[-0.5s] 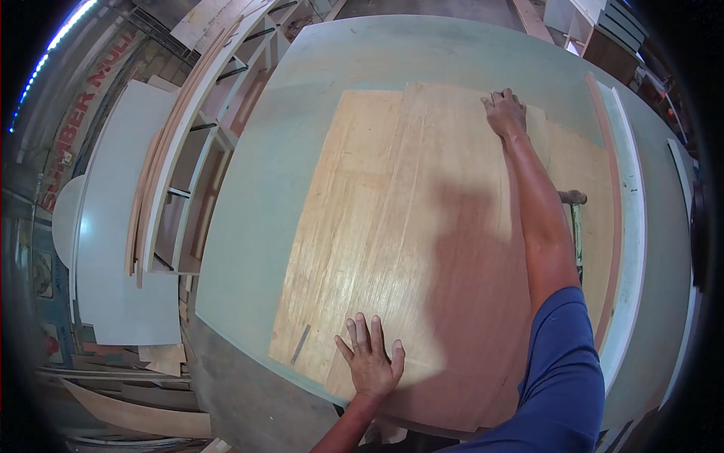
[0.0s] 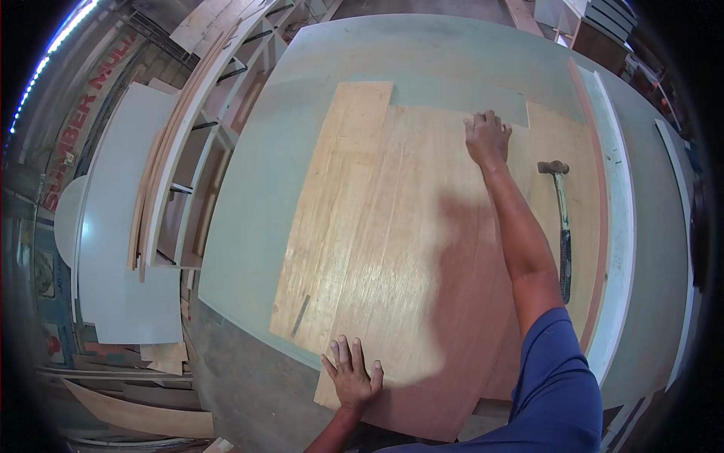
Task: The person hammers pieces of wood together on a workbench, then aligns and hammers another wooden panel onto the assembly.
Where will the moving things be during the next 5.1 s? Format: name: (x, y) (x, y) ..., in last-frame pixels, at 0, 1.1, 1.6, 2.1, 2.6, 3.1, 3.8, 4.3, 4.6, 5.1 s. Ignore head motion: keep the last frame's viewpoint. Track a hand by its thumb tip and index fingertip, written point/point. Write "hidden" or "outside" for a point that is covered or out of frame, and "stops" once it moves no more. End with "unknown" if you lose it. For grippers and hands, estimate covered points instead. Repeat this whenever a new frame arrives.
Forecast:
wide plywood panel: (428, 266) (423, 314) (425, 316) (426, 316) (448, 272) (416, 281) (433, 266) (460, 161) (467, 151) (462, 143)
left hand: (376, 364)/(354, 340) (329, 379)/(331, 383) (328, 388)/(335, 392) (325, 389)/(331, 396) (342, 340)/(346, 350) (336, 373)/(331, 374) (384, 381)/(389, 352) (416, 286)/(418, 242) (420, 279)/(419, 238) (432, 222)/(417, 194)
right hand: (468, 122)/(478, 118) (441, 425)/(467, 426) (450, 430)/(447, 426) (446, 430)/(434, 429) (473, 386)/(455, 396) (453, 415)/(446, 420) (406, 389)/(416, 367) (431, 294)/(446, 260) (432, 291)/(448, 257) (474, 170)/(486, 155)

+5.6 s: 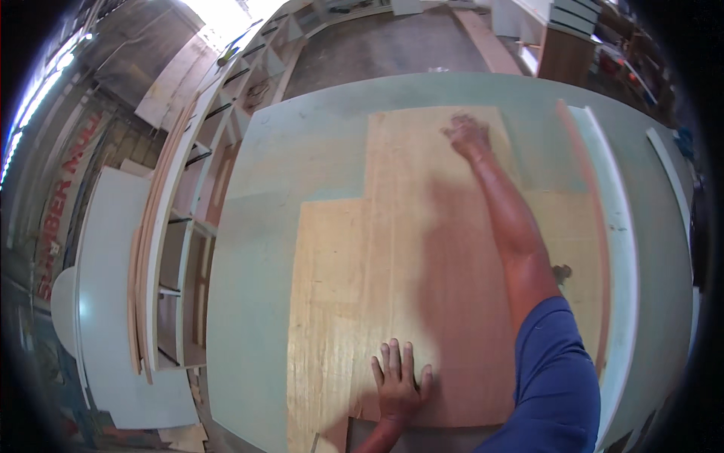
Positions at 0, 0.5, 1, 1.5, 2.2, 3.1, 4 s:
wide plywood panel: (441, 249) (449, 261) (445, 352) (438, 366) (460, 380) (460, 380) hidden
left hand: (429, 369)/(407, 345) (430, 384)/(408, 360) (418, 451)/(400, 432) outside/(400, 443) outside/(306, 449) outside unknown
right hand: (445, 131)/(455, 116) (450, 132)/(462, 110) (458, 199)/(471, 175) (465, 241)/(473, 219) outside outside outside

